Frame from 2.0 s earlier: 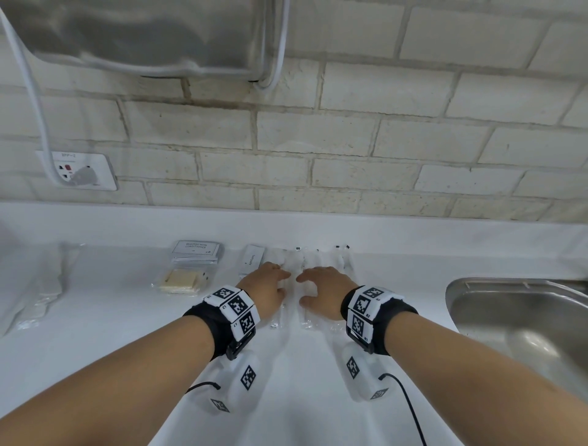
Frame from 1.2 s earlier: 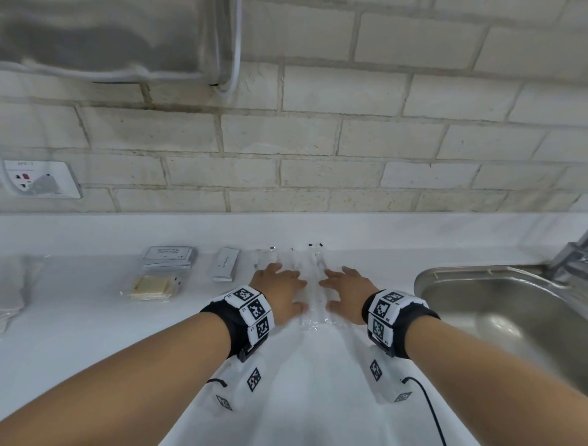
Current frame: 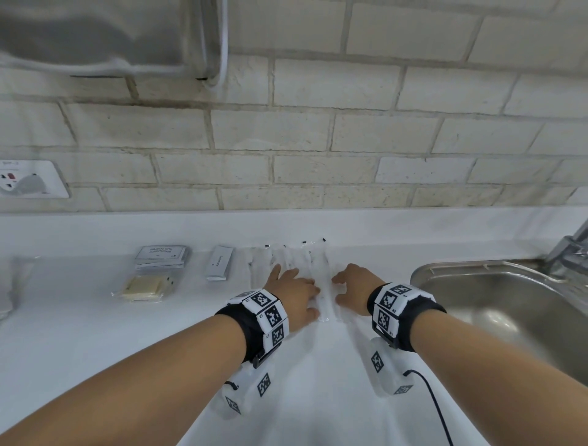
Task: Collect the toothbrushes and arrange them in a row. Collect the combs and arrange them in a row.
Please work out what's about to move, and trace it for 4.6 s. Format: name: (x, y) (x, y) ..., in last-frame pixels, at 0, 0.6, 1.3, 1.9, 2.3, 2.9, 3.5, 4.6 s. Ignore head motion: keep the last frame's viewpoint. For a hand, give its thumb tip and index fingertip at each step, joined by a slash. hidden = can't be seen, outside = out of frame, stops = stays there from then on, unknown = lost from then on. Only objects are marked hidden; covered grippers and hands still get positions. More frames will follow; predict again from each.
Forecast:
white comb in clear wrapper: hidden hidden hidden hidden (15, 291) (59, 286) (67, 291) (68, 289)
left hand: (319, 309)/(320, 287) (317, 307)/(320, 284) (235, 283)/(240, 266) outside outside outside outside outside
right hand: (339, 293)/(332, 275) (338, 291)/(335, 273) (268, 298)/(263, 277) outside (2, 305)/(19, 286) (22, 308)/(25, 292) (37, 314)/(61, 298) outside/(13, 313)

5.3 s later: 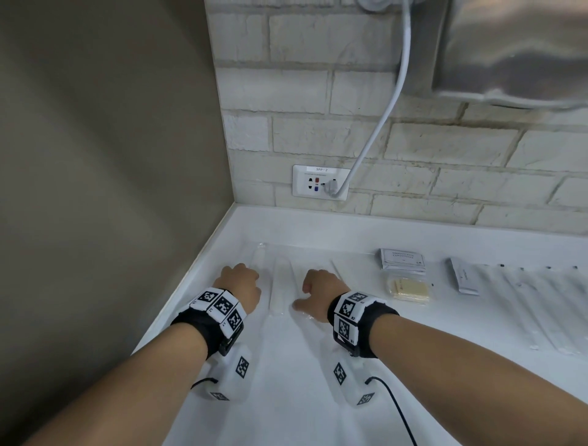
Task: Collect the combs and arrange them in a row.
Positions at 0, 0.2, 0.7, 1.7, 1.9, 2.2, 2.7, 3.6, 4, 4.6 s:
white comb in clear wrapper: (279, 286) (279, 283) (278, 275) stops
left hand: (256, 281)/(255, 276) (251, 280)/(255, 272) (250, 285)/(247, 282) (252, 282)/(248, 276) (248, 284)/(247, 283) (248, 285)/(248, 281) (252, 286)/(249, 277) (275, 275)/(274, 257) (311, 297)/(302, 291) (303, 297)/(299, 286)
right hand: (298, 300)/(307, 288) (281, 302)/(279, 288) (276, 293)/(272, 277) (277, 292)/(270, 277) (277, 292)/(270, 278) (278, 289)/(271, 271) (275, 295)/(270, 280) (326, 287)/(315, 276) (348, 304)/(329, 292) (333, 303)/(320, 283)

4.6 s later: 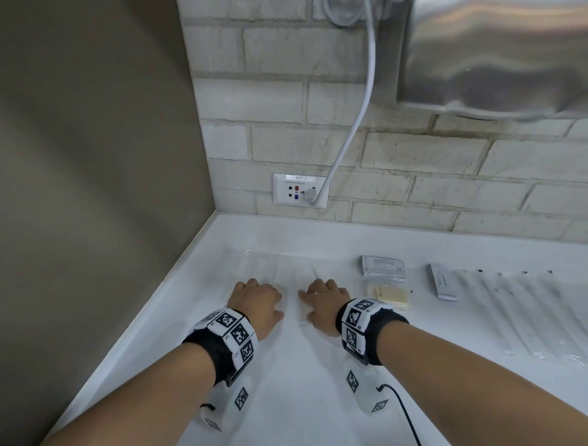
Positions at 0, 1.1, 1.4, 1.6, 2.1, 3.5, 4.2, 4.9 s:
left hand: (282, 306)/(280, 294) (321, 303)/(303, 294) (308, 299)/(300, 289) (308, 293)/(300, 279) (309, 305)/(315, 293) (261, 285)/(265, 270) (225, 297)/(231, 283) (282, 298)/(280, 285)
right hand: (313, 311)/(301, 291) (341, 302)/(343, 298) (336, 307)/(341, 300) (337, 304)/(343, 314) (335, 309)/(330, 304) (303, 309)/(306, 286) (258, 308)/(252, 291) (297, 306)/(294, 287)

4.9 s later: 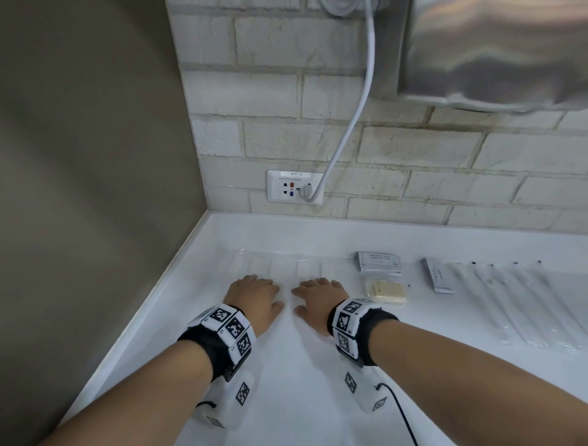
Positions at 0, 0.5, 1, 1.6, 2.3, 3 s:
left hand: (280, 298)/(277, 284) (284, 301)/(278, 289) (305, 306)/(305, 284) (311, 310)/(310, 290) (312, 310)/(310, 289) (310, 309)/(309, 285)
right hand: (296, 305)/(292, 286) (296, 306)/(292, 287) (324, 307)/(318, 286) (328, 312)/(323, 296) (326, 312)/(322, 293) (327, 313)/(319, 287)

